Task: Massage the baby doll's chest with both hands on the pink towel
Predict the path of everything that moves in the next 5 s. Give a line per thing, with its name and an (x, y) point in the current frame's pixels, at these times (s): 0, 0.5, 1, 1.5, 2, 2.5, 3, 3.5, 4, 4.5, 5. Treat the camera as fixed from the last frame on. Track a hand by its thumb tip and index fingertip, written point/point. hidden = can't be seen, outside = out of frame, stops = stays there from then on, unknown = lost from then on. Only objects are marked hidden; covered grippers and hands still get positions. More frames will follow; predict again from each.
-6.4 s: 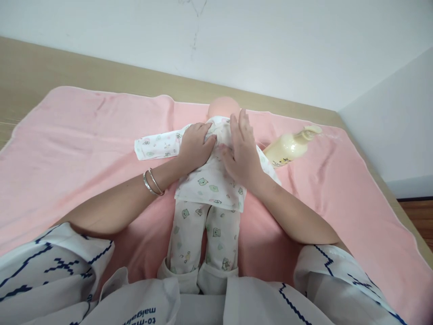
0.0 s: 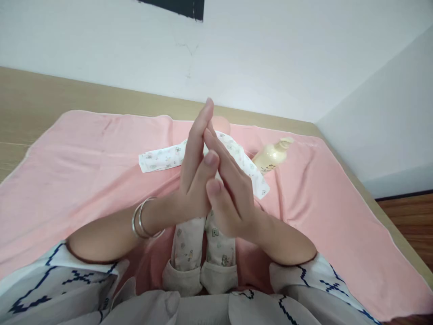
left hand: (218, 150)/(226, 102) (204, 143)/(211, 141) (203, 144)/(209, 143) (202, 144)/(205, 139) (206, 148)/(210, 147) (207, 149)/(212, 147) (210, 155)/(213, 144) (207, 147)/(210, 138) (209, 152)/(209, 140) (204, 142)/(208, 143) (206, 147)/(209, 149)
right hand: (194, 177)/(190, 120) (210, 151)/(205, 138) (209, 153)/(207, 138) (210, 153)/(208, 139) (210, 157)/(218, 142) (214, 152)/(219, 138) (219, 146)/(223, 137) (215, 153)/(214, 141) (215, 150)/(216, 137) (214, 155)/(213, 146) (217, 153)/(220, 142)

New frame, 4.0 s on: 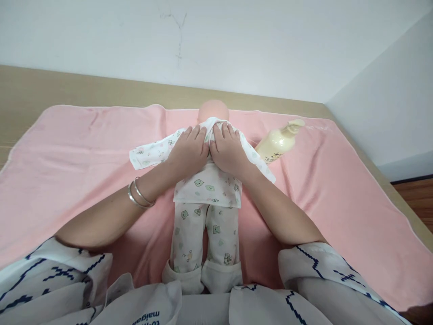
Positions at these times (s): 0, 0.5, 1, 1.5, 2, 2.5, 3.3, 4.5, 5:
left hand: (206, 142)/(206, 130) (200, 132)/(205, 133) (203, 137)/(207, 139) (209, 146)/(207, 132) (202, 135)/(206, 128) (207, 141)/(207, 128) (209, 145)/(213, 139) (205, 138)/(209, 140) (205, 139)/(207, 129)
right hand: (213, 141)/(214, 126) (212, 145)/(210, 136) (215, 143)/(218, 131) (218, 133)/(222, 131) (214, 141)/(211, 133) (216, 136)/(219, 123) (218, 135)/(216, 134) (214, 145)/(211, 136) (232, 125)/(222, 110)

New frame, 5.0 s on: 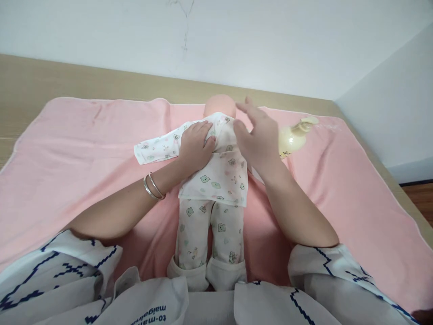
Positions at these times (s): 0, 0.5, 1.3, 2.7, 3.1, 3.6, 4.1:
left hand: (211, 136)/(213, 125) (211, 136)/(209, 121) (211, 134)/(214, 125) (211, 60)/(228, 61) (212, 54)/(233, 47) (272, 98)/(282, 108) (284, 97)/(303, 97)
right hand: (241, 122)/(230, 106) (226, 127)/(218, 111) (222, 131)/(211, 118) (205, 143)/(207, 120) (208, 145)/(206, 129) (332, 84)/(328, 56) (283, 98)/(272, 110)

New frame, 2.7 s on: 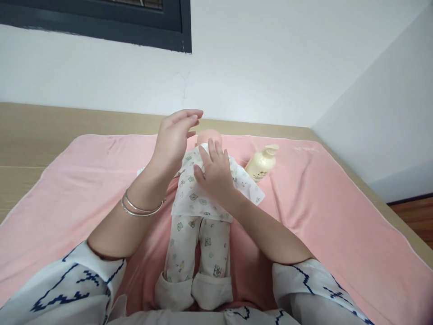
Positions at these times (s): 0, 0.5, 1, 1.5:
left hand: (193, 115)/(206, 113) (192, 113)/(206, 107) (241, 133)/(252, 138) (249, 132)/(264, 131)
right hand: (194, 167)/(196, 149) (197, 167)/(196, 155) (271, 126)/(269, 109) (250, 132)/(247, 140)

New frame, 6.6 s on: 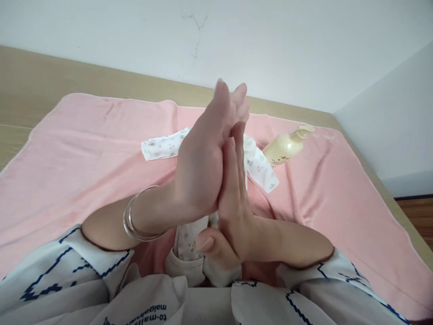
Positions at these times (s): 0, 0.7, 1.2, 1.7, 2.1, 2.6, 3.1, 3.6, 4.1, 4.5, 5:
left hand: (206, 84)/(245, 89) (270, 122)/(298, 98) (233, 114)/(241, 109) (215, 131)/(216, 136) (211, 124)/(211, 123) (211, 125)/(213, 130) (211, 124)/(212, 131) (210, 126)/(215, 129) (208, 129)/(213, 127) stops
right hand: (181, 244)/(226, 119) (278, 120)/(270, 74) (231, 130)/(226, 106) (223, 137)/(230, 125) (213, 148)/(216, 129) (214, 149)/(218, 131) (222, 141)/(231, 127) (223, 132)/(226, 119) (219, 144)/(213, 133) (222, 136)/(225, 121) (222, 136)/(225, 121)

